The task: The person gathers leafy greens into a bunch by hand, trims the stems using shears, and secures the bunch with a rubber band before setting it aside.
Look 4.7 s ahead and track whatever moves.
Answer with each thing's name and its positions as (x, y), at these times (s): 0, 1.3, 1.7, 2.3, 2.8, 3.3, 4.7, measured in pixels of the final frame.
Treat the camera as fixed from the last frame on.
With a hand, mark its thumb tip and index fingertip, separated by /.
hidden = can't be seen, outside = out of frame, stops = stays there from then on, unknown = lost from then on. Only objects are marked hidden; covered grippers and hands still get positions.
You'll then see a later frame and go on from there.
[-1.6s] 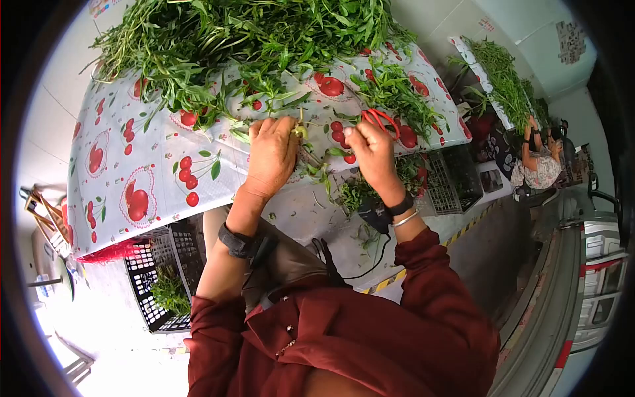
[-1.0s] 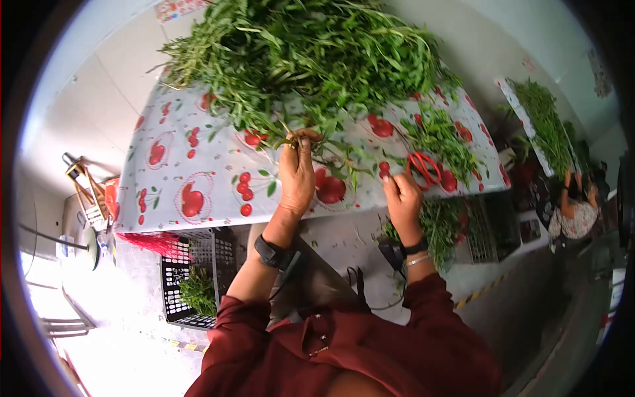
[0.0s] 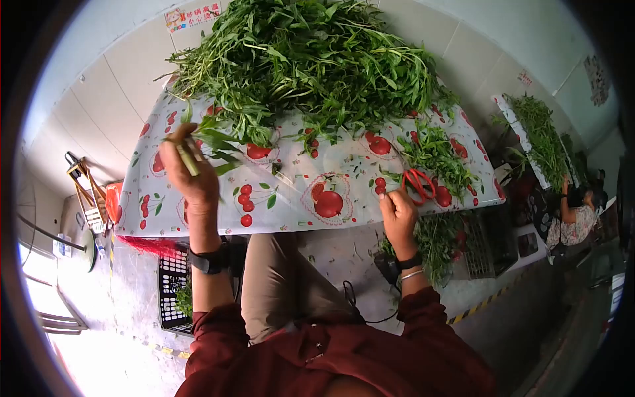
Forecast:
bunch of leafy greens: (206, 142) (263, 183) (264, 182) (265, 181) (268, 176) stops
left hand: (190, 137)/(194, 125) (312, 190)/(312, 181) (311, 191)/(314, 180) (318, 189)/(329, 170) (315, 191)/(315, 182) (310, 189)/(311, 180) (309, 188)/(320, 164)
right hand: (383, 195)/(388, 201) (358, 113)/(357, 110) (393, 153)/(394, 144) (338, 189)/(330, 181) (330, 182)/(324, 180) (370, 113)/(365, 112) (334, 164)/(334, 161)

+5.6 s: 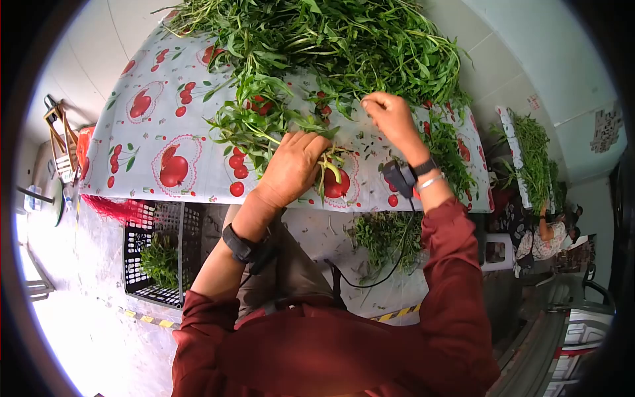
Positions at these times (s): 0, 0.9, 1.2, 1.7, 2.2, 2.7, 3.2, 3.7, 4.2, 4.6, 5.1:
left hand: (319, 162)/(324, 148) (317, 163)/(324, 151) (318, 165)/(325, 152) (318, 166)/(325, 153) (316, 166)/(338, 130) (312, 156)/(320, 141) (321, 161)/(334, 144) (321, 161)/(326, 144) stops
right hand: (360, 108)/(359, 108) (375, 103)/(375, 104) (377, 104)/(380, 105) (388, 105)/(389, 106) (343, 144)/(342, 120) (346, 159)/(339, 131) (349, 145)/(349, 138) (351, 135)/(342, 140) (332, 164)/(329, 155) (334, 158)/(334, 155) (376, 147)/(376, 147)

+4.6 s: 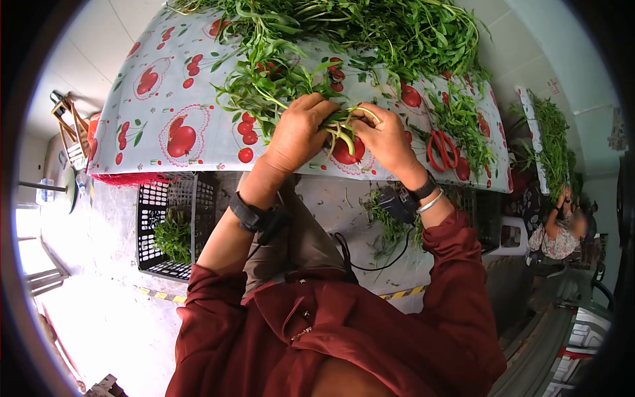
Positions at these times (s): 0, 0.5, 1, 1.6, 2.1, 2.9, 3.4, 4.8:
right hand: (347, 123)/(347, 120) (392, 113)/(392, 113) (416, 108)/(420, 106) (403, 104)/(405, 94) (376, 122)/(376, 103) (361, 119)/(361, 112) (364, 124)/(362, 116) (364, 125)/(357, 117)

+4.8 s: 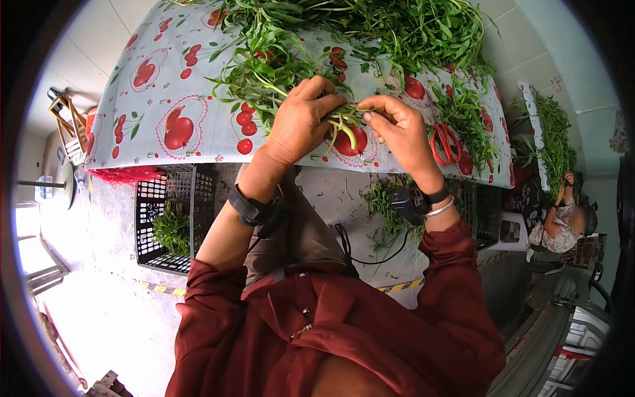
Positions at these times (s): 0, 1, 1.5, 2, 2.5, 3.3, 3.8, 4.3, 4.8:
left hand: (334, 119)/(344, 98) (332, 116)/(340, 98) (330, 114)/(340, 97) (332, 116)/(338, 101) (330, 118)/(333, 105) (327, 119)/(329, 105) stops
right hand: (368, 116)/(360, 107) (359, 122)/(366, 117) (357, 129)/(371, 81) (355, 120)/(356, 108) (354, 128)/(355, 116) (398, 54)/(391, 51) (372, 43)/(368, 33) (449, 50)/(451, 44) (523, 94)/(522, 91)

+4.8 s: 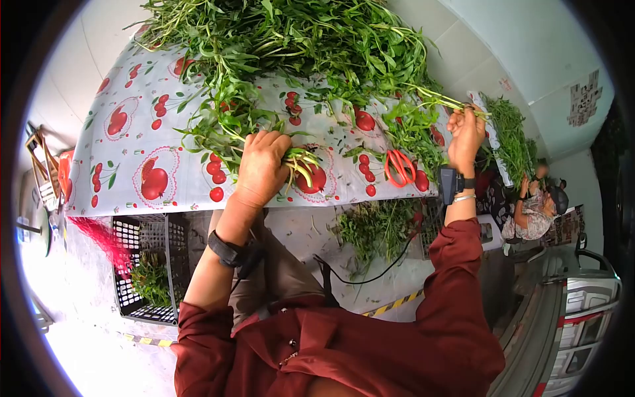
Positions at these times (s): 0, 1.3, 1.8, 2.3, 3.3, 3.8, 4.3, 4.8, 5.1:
left hand: (284, 160)/(287, 149) (304, 160)/(306, 121) (300, 161)/(306, 131) (302, 164)/(304, 148) (301, 165)/(302, 147) (295, 158)/(296, 144) (294, 152)/(303, 127) (303, 161)/(305, 142) (302, 162)/(304, 142)
right hand: (466, 105)/(465, 102) (309, 150)/(303, 137) (310, 165)/(303, 146) (340, 108)/(334, 103) (322, 118)/(315, 118) (354, 97)/(347, 95) (350, 117)/(341, 114) (324, 145)/(318, 141) (321, 155)/(321, 146)

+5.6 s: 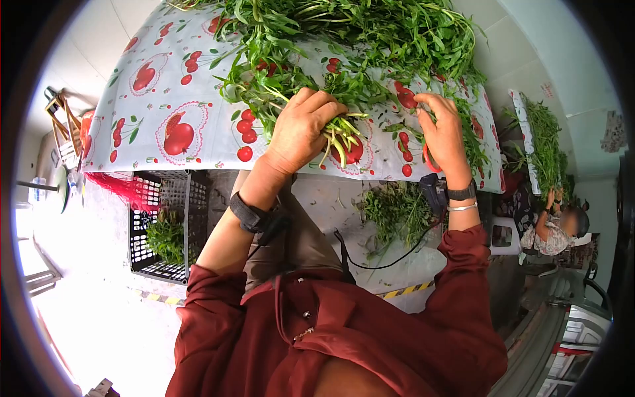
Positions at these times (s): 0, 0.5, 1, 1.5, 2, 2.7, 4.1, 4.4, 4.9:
leafy green stem: hidden hidden hidden hidden hidden hidden (428, 71) (439, 90) (447, 108)
left hand: (337, 127)/(342, 110) (337, 127)/(340, 110) (333, 127)/(338, 111) (333, 126)/(339, 111) (336, 126)/(335, 114) (345, 129)/(328, 124) stops
right hand: (420, 109)/(421, 94) (378, 132)/(376, 119) (377, 129)/(377, 115) (355, 143)/(350, 129) (403, 142)/(407, 128) (434, 151)/(440, 144) (429, 75)/(425, 63) (439, 93)/(436, 83) (445, 117)/(444, 105)

